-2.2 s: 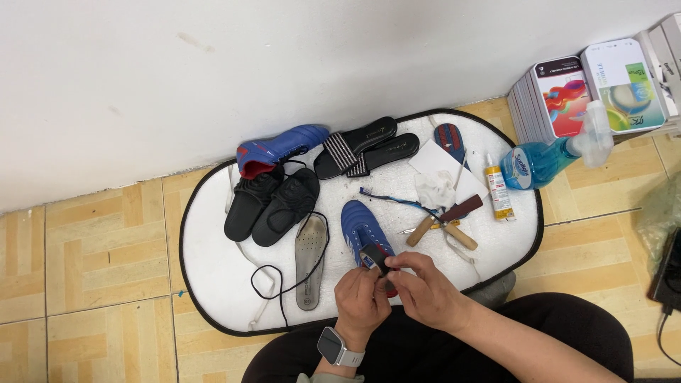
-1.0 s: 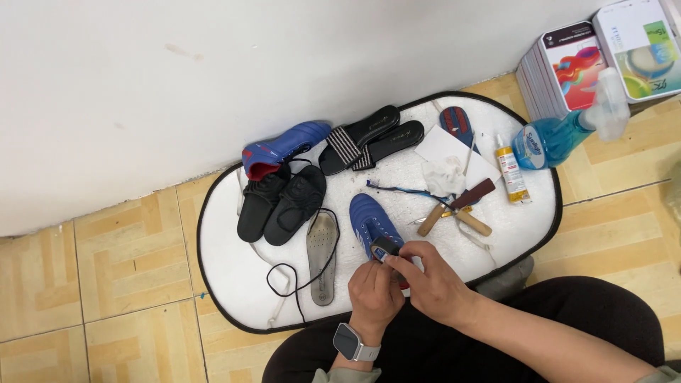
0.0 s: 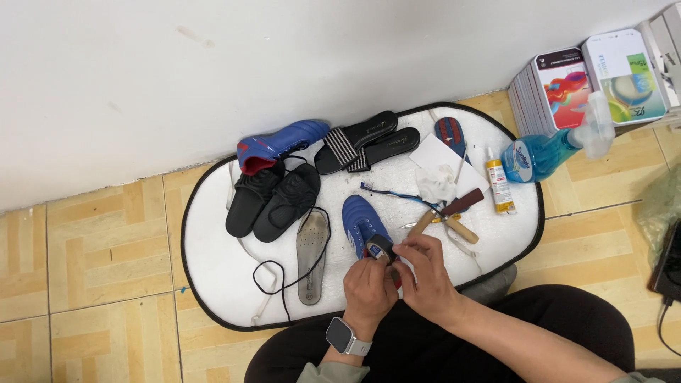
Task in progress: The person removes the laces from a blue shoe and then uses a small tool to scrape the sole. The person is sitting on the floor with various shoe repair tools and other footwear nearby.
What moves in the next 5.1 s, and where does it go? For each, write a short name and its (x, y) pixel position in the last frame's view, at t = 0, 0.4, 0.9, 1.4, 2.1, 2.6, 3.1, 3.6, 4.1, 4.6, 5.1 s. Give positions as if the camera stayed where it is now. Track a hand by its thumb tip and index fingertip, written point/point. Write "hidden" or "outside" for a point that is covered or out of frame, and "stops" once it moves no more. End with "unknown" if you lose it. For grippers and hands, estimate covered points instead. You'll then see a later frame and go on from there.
roll of black tape: (381, 250) (382, 251) (377, 249) (380, 252) (386, 258) (385, 258) stops
left hand: (386, 266)/(388, 258) (388, 268)/(390, 256) (383, 264)/(383, 261) (387, 273)/(385, 271) (387, 277)/(380, 284) (388, 281)/(384, 292) (392, 284)/(383, 302) (391, 282)/(387, 297) (390, 286)/(387, 299) (389, 287)/(385, 299) (395, 289)/(386, 304)
right hand: (401, 265)/(398, 245) (405, 264)/(391, 244) (398, 261)/(394, 248) (389, 275)/(388, 258) (389, 280)/(390, 272) (388, 284)/(385, 273) stops

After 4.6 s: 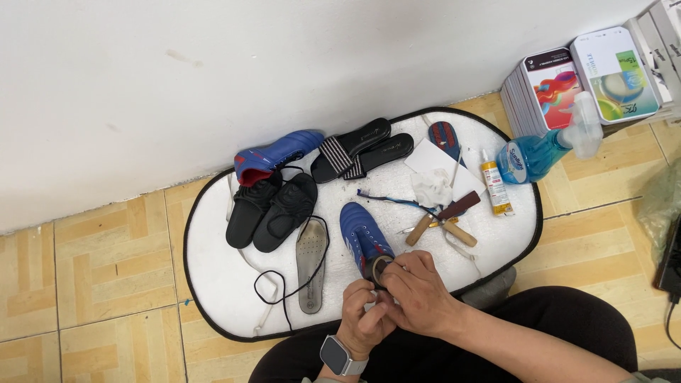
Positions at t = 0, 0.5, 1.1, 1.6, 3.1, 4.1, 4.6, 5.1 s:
left hand: (386, 294)/(381, 308) (392, 296)/(382, 313) (391, 292)/(389, 302) (385, 289)/(369, 257) (386, 289)/(373, 267) (386, 288)/(373, 265) (385, 290)/(382, 269) (388, 292)/(390, 272)
right hand: (382, 294)/(382, 285) (383, 294)/(382, 285) (387, 290)/(383, 281) (382, 287)/(381, 283) (394, 289)/(394, 276) (395, 280)/(391, 273) (402, 282)/(398, 274) (405, 283)/(404, 280)

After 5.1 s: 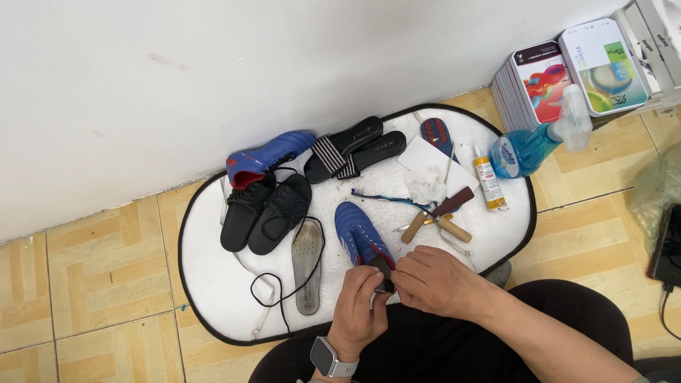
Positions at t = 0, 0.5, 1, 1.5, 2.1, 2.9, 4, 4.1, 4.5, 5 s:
left hand: (383, 293)/(384, 274) (386, 291)/(375, 265) (384, 291)/(386, 272) (390, 296)/(387, 271) (376, 293)/(367, 271) (376, 289)/(372, 274) (371, 290)/(371, 283) stops
right hand: (400, 284)/(398, 281) (399, 280)/(391, 271) (402, 284)/(405, 284) (405, 288)/(408, 288) (375, 300)/(375, 286) (386, 294)/(381, 284) (374, 298)/(379, 285) (376, 294)/(380, 284) (377, 295)/(382, 286) (388, 301)/(385, 290)

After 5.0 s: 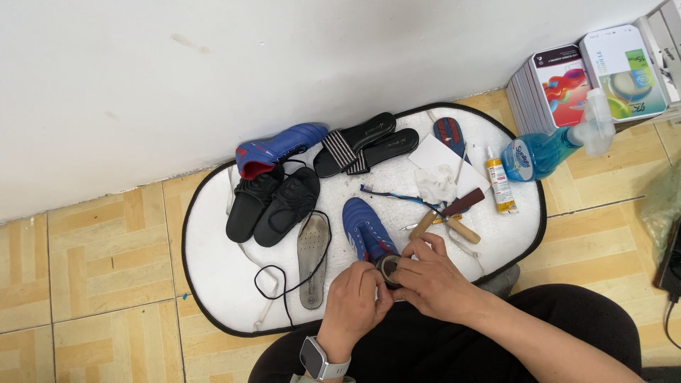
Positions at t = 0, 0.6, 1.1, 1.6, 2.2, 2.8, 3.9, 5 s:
roll of black tape: (390, 270) (384, 273) (371, 285) (371, 287) (373, 286) (377, 287) (382, 266) (383, 269)
left hand: (382, 284)/(379, 279) (385, 283)/(377, 245) (363, 278)/(371, 256) (356, 285)/(365, 261) (367, 278)/(372, 257) (377, 278)/(387, 260) (386, 280)/(386, 269) (378, 273)/(375, 267)
right hand: (397, 297)/(395, 286) (393, 292)/(382, 280) (390, 297)/(380, 281) (390, 292)/(388, 289) (390, 290)/(389, 289) (391, 295)/(392, 294) (391, 274)/(392, 270) (387, 281)/(374, 260)

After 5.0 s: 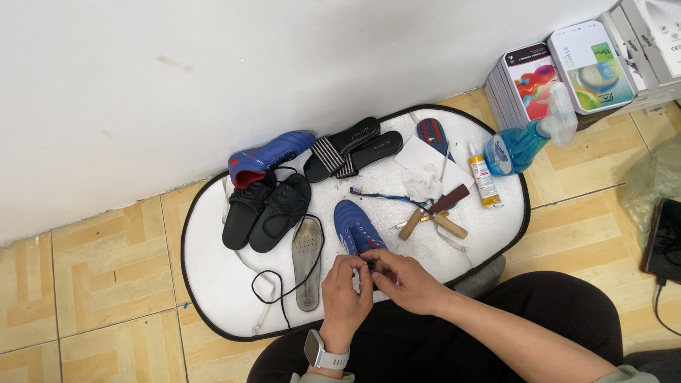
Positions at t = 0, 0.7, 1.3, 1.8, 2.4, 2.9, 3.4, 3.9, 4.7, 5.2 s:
roll of black tape: (372, 266) (377, 271) (382, 268) (374, 273) (373, 265) (406, 238) (402, 239) (396, 250) (388, 267) (386, 269)
blue soccer shoe without laces: (361, 239) (361, 239) (361, 239) (361, 239) (361, 239) (361, 239) (363, 260) (365, 279) (366, 262) (368, 261)
left hand: (367, 271)/(364, 265) (369, 276)/(367, 271) (365, 268)/(362, 264) (354, 270)/(354, 269) (360, 263)/(358, 265) (346, 218)/(310, 211) (377, 242)/(314, 223) (338, 265)/(323, 244) (348, 259)/(332, 232) (349, 263)/(334, 235)
right hand: (376, 278)/(364, 259) (375, 276)/(368, 274) (372, 273)/(367, 262) (361, 282)/(363, 257) (370, 268)/(362, 263) (397, 233)/(397, 244) (397, 234)/(394, 248) (373, 271)/(374, 284) (369, 266)/(375, 275) (368, 267)/(376, 276)

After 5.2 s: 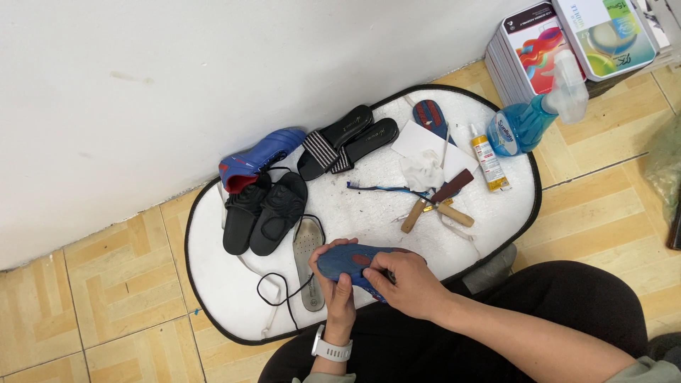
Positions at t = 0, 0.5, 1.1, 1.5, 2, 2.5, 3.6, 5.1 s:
roll of black tape: (387, 276) (388, 277) (387, 280) (386, 280) (387, 278) (385, 276) (382, 262) (390, 251)
left hand: (346, 275)/(330, 242) (351, 275)/(331, 243) (345, 275)/(330, 242) (347, 277)/(330, 243) (350, 279)/(331, 244) (351, 277)/(333, 245) (345, 261)/(332, 238) (353, 254)/(312, 239)
right hand: (367, 275)/(377, 284) (369, 275)/(377, 285) (369, 278)/(379, 282) (369, 280)/(379, 284) (369, 279)/(381, 286) (366, 279)/(386, 281) (365, 264)/(383, 269) (368, 257)/(389, 261)

